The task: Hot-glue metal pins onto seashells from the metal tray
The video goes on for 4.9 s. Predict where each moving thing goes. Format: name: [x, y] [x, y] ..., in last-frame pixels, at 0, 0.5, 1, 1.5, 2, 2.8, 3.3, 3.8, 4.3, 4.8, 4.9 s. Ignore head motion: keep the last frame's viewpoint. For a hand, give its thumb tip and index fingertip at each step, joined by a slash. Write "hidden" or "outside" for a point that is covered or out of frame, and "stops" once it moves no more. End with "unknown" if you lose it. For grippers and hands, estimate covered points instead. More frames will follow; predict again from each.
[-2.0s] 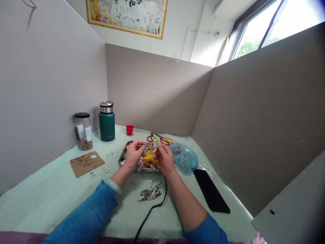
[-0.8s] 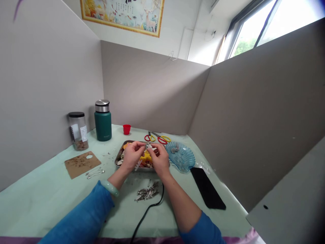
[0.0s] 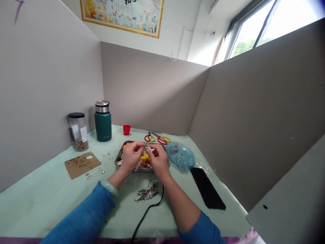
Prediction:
right hand: [149, 150]/[148, 147] [148, 151]/[149, 147] [149, 150]/[149, 146] [150, 150]/[149, 145] [155, 146]/[153, 144] [151, 164]/[149, 164] [145, 148]/[145, 140] [147, 151]/[146, 144] [150, 148]/[149, 145] [148, 150]/[148, 147] [148, 150]/[148, 148]

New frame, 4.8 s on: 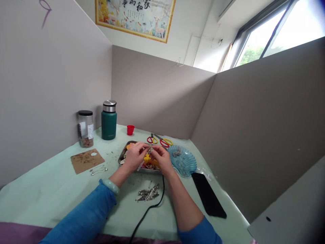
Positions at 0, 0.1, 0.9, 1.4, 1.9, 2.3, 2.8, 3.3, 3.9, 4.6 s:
yellow hot glue gun: [148, 159] [148, 159] [148, 159] [148, 159] [148, 159] [149, 159] [160, 142] [154, 148] stops
small round grey-white seashell: [150, 150] [150, 150] [150, 149] [144, 151] [140, 155] [138, 148] [138, 146] [139, 142] stops
left hand: [148, 148]/[150, 149] [148, 149]/[150, 149] [146, 145]/[144, 144] [147, 146]/[144, 144] [145, 144]/[143, 144] [140, 143]/[138, 143] [140, 143]/[139, 143] [139, 142]/[139, 140] stops
right hand: [152, 151]/[151, 148] [151, 151]/[151, 149] [151, 152]/[152, 146] [146, 154]/[146, 149] [144, 158]/[142, 152] [149, 162]/[154, 157] [158, 148]/[158, 147] [150, 154]/[147, 154] stops

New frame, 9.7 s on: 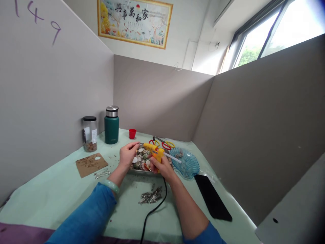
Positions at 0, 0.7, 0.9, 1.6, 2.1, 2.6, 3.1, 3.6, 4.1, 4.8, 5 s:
yellow hot glue gun: [155, 150] [155, 151] [155, 151] [156, 150] [162, 147] [160, 148] [169, 148] stops
small round grey-white seashell: [140, 145] [140, 145] [140, 145] [140, 145] [146, 149] [150, 148] [157, 150] stops
metal pin: hidden hidden hidden hidden [148, 141] [150, 142] [150, 144] [152, 148] stops
left hand: [139, 145]/[139, 143] [139, 144]/[139, 143] [139, 144]/[139, 142] [140, 144]/[140, 143] [148, 142]/[148, 140] [149, 143]/[149, 140] [148, 146]/[148, 144] [149, 150]/[151, 149] [149, 150]/[151, 151] [149, 151]/[153, 150] [150, 151]/[153, 148]
right hand: [151, 157]/[148, 160] [150, 158]/[148, 160] [150, 158]/[148, 160] [151, 158]/[148, 159] [150, 153]/[154, 152] [148, 156]/[152, 153] [161, 149]/[162, 150] [158, 151]/[163, 147] stops

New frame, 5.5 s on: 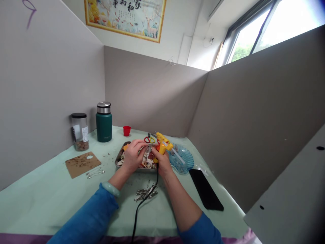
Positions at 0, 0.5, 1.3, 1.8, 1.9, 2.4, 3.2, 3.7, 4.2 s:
yellow hot glue gun: [164, 143] [164, 143] [161, 146] [165, 144] [166, 143] [163, 144] [165, 143] [158, 142] [150, 158]
small round grey-white seashell: [150, 148] [149, 148] [150, 146] [150, 147] [150, 147] [150, 148] [148, 148] [140, 142] [146, 145]
metal pin: [148, 145] [147, 146] [148, 145] [149, 145] [149, 144] [148, 145] [147, 146] [140, 140] [145, 143]
left hand: [145, 147]/[148, 146] [145, 147]/[147, 146] [148, 148]/[146, 146] [149, 149]/[148, 144] [150, 148]/[148, 145] [148, 149]/[148, 147] [147, 146]/[146, 146] [139, 140]/[138, 140] [144, 144]/[144, 142]
right hand: [153, 149]/[155, 145] [153, 149]/[156, 145] [152, 151]/[156, 147] [153, 150]/[158, 142] [152, 149]/[159, 142] [150, 150]/[156, 145] [155, 147]/[158, 143] [153, 149]/[158, 145] [151, 161]/[154, 158]

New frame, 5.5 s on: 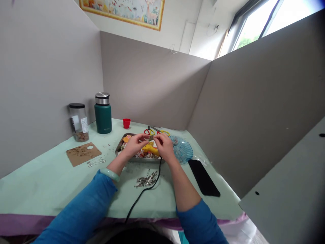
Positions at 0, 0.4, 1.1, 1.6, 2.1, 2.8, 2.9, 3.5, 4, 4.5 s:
yellow hot glue gun: [150, 148] [150, 148] [150, 148] [150, 148] [150, 148] [160, 131] stops
small round grey-white seashell: [151, 138] [152, 140] [151, 142] [146, 139] [138, 137] [136, 134] [136, 133] [139, 134] [146, 138] [137, 132]
left hand: [150, 142]/[150, 138] [153, 142]/[153, 139] [150, 142]/[151, 139] [147, 138]/[146, 137] [140, 136]/[137, 135] [139, 133]/[136, 132] [139, 133]/[136, 132] [139, 133]/[139, 132] [144, 141]/[148, 140] [137, 130]/[134, 130]
right hand: [156, 138]/[153, 140] [153, 140]/[151, 142] [152, 142]/[152, 143] [152, 140]/[154, 142] [151, 154]/[155, 149] [157, 137]/[155, 136] [157, 137]/[154, 137] [153, 138]/[153, 139] [152, 139]/[152, 139] [155, 139]/[152, 137]

